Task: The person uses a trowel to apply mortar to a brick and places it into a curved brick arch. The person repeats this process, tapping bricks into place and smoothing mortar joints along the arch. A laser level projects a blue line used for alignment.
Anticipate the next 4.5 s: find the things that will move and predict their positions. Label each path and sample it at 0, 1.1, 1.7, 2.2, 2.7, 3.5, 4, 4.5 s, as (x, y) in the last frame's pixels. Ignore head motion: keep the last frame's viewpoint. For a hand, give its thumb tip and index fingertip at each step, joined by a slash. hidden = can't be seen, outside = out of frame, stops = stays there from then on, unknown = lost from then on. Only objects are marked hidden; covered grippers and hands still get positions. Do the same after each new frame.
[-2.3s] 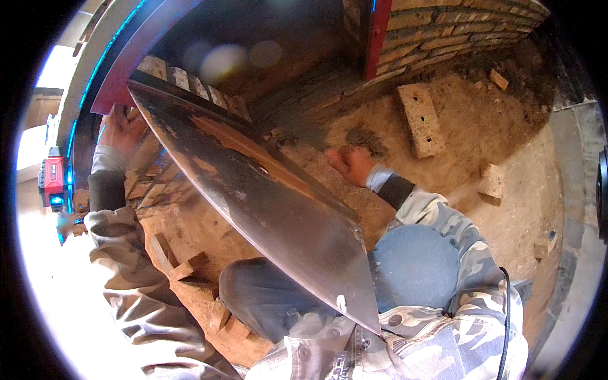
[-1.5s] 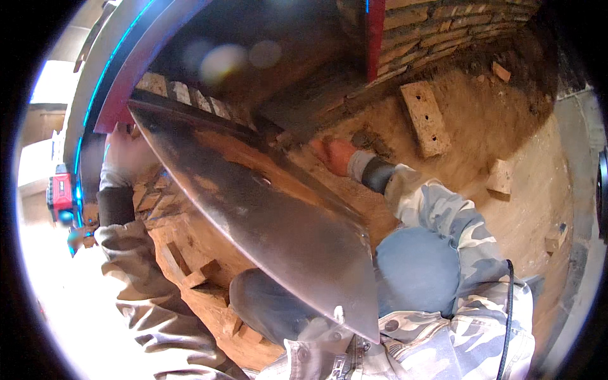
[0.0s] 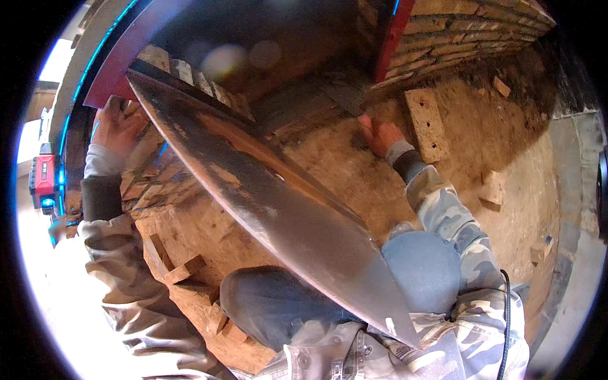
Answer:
trowel with wooden handle: (353, 104) (361, 100) (365, 101) (335, 72) (374, 118) (340, 63) (359, 91) (350, 144)
red metal door with rusty inner side: (275, 195) (275, 195) (275, 195) (275, 195) (294, 182) (301, 147) (314, 125) (252, 216)
left hand: (134, 120)/(136, 109) (137, 111)/(130, 102) (142, 113)/(130, 107) (142, 124)/(140, 107) (149, 118)/(134, 106) (157, 122)/(145, 98) (158, 109)/(147, 95) (150, 108)/(138, 93)
right hand: (363, 123)/(370, 128) (366, 110)/(380, 127) (370, 120)/(382, 126) (340, 90)/(350, 96) (383, 145)/(388, 153) (352, 101)/(349, 81) (361, 125)/(363, 107) (371, 191)/(374, 171)

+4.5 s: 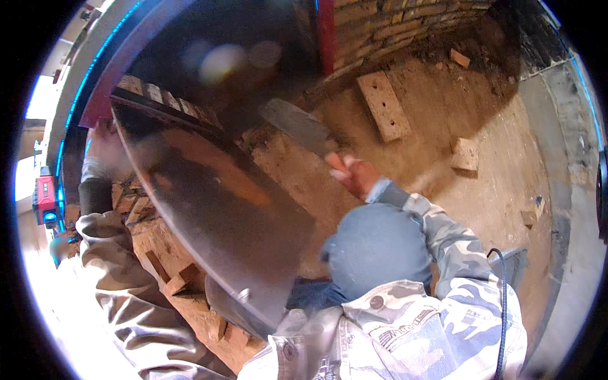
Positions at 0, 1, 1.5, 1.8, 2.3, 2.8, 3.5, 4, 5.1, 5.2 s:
trowel with wooden handle: (310, 135) (333, 139) (322, 132) (323, 128) (324, 131) (295, 96) (271, 69) (312, 89) (294, 103) (289, 104)
red metal door with rusty inner side: (220, 204) (187, 213) (186, 207) stops
left hand: (130, 127)/(119, 116) (115, 131)/(107, 119) (119, 126)/(112, 118) (119, 124)/(113, 120) (119, 116)/(114, 101) (118, 123)/(111, 110) (122, 123)/(112, 117) (121, 123)/(114, 116) (119, 124)/(112, 116) (117, 124)/(112, 117)
right hand: (336, 175)/(336, 156) (349, 161)/(356, 155) (339, 152)/(348, 152) (337, 147)/(348, 148) (339, 151)/(346, 147) (311, 112)/(321, 120) (283, 82)/(284, 92) (322, 108)/(325, 120) (293, 122)/(298, 129) (287, 122)/(295, 126)

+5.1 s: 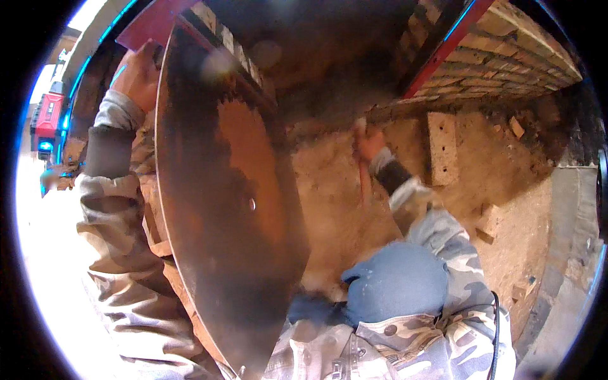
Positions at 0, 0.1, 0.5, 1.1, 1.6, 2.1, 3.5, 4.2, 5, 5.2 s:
trowel with wooden handle: (359, 110) (353, 109) (348, 112) (334, 113) (324, 125) (314, 125) (323, 142) (389, 115) (406, 109) (409, 104)
right hand: (351, 129)/(353, 137) (345, 127)/(350, 133) (340, 133)/(344, 140) (327, 124)/(332, 135) (319, 137)/(323, 146) (315, 143)/(321, 148) (335, 163)/(333, 174) (390, 127)/(391, 135) (410, 121)/(409, 133) (413, 116)/(408, 127)

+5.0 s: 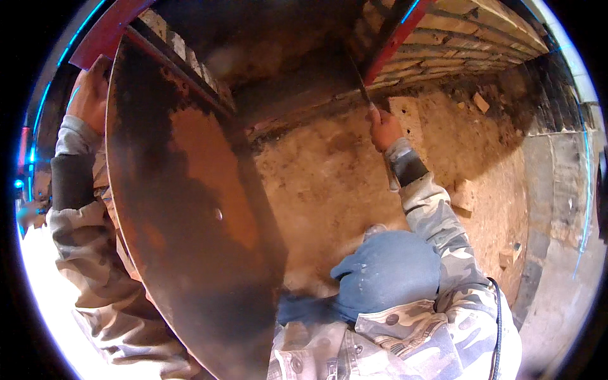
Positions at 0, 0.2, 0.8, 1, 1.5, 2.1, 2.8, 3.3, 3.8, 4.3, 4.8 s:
trowel with wooden handle: (366, 97) (368, 92) (354, 88) (325, 95) (318, 103) (287, 127) (289, 140) (339, 110) (301, 97) (299, 101) (286, 123)
left hand: (118, 75)/(117, 62) (121, 72)/(119, 58) (124, 71)/(116, 62) (126, 71)/(120, 57) (132, 74)/(124, 61) (126, 69)/(115, 64) (129, 69)/(120, 61) (133, 72)/(124, 55) (133, 74)/(124, 56) (130, 77)/(122, 66) (131, 79)/(124, 64)
right hand: (371, 108)/(372, 120) (373, 103)/(370, 115) (355, 99)/(358, 113) (328, 104)/(336, 117) (319, 110)/(313, 132) (299, 143)/(292, 122) (296, 153)/(290, 130) (344, 145)/(344, 121) (314, 122)/(315, 133) (311, 133)/(314, 148) (306, 147)/(310, 164)

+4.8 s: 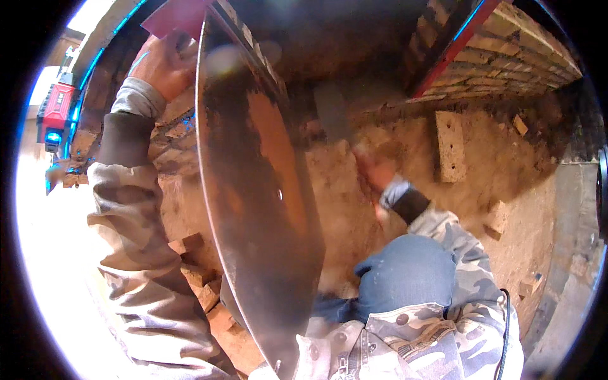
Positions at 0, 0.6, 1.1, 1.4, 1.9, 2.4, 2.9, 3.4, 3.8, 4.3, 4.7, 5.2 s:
trowel with wooden handle: (338, 123) (324, 109) (326, 125) (336, 123) (368, 126) (394, 121) (403, 105) (411, 123) (368, 113) (407, 114) (350, 140) (400, 124)
left hand: (197, 58)/(189, 44) (198, 51)/(187, 41) (197, 55)/(187, 41) (195, 53)/(188, 35) (202, 48)/(195, 29) (202, 48)/(199, 24) (203, 47)/(196, 23) (204, 50)/(199, 23) (202, 46)/(196, 23) (203, 45)/(198, 24) (199, 50)/(197, 23) (184, 52)/(179, 36)
right hand: (356, 149)/(357, 166) (338, 137)/(342, 148) (339, 137)/(348, 153) (350, 141)/(357, 153) (366, 148)/(370, 160) (389, 149)/(392, 153) (409, 130)/(415, 145) (421, 143)/(426, 163) (370, 130)/(375, 140) (400, 129)/(409, 136) (359, 163)/(371, 173) (402, 144)/(404, 159)

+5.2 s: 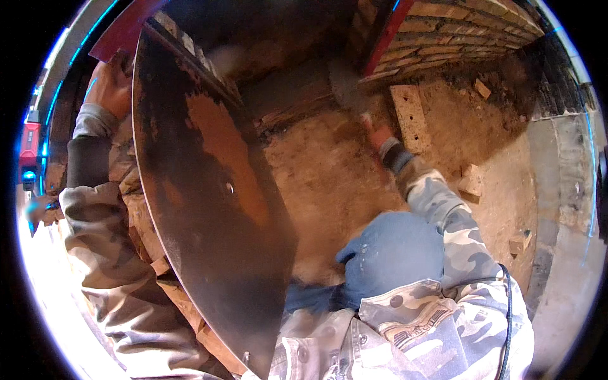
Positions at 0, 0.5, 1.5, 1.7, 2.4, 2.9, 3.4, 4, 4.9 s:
trowel with wooden handle: (356, 103) (366, 118) (379, 130) (358, 164) (358, 160) stops
red metal door with rusty inner side: (215, 188) (215, 188) (215, 188) (215, 188) (171, 268) (286, 74) (293, 33) (286, 31) (282, 35)
left hand: (137, 66)/(132, 53) (133, 69)/(127, 55) (138, 71)/(126, 65) (138, 68)/(130, 57) (190, 49)/(175, 25) (199, 47)/(180, 21) (179, 60)/(160, 34) (169, 70)/(162, 46) (166, 67)/(152, 47)
right hand: (360, 122)/(365, 136) (377, 143)/(381, 160) (390, 154)/(393, 165) (379, 182)/(386, 176) (341, 376)/(261, 305) (475, 75)/(454, 37) (394, 27)/(401, 27) (372, 33)/(369, 40) (360, 30)/(370, 22)

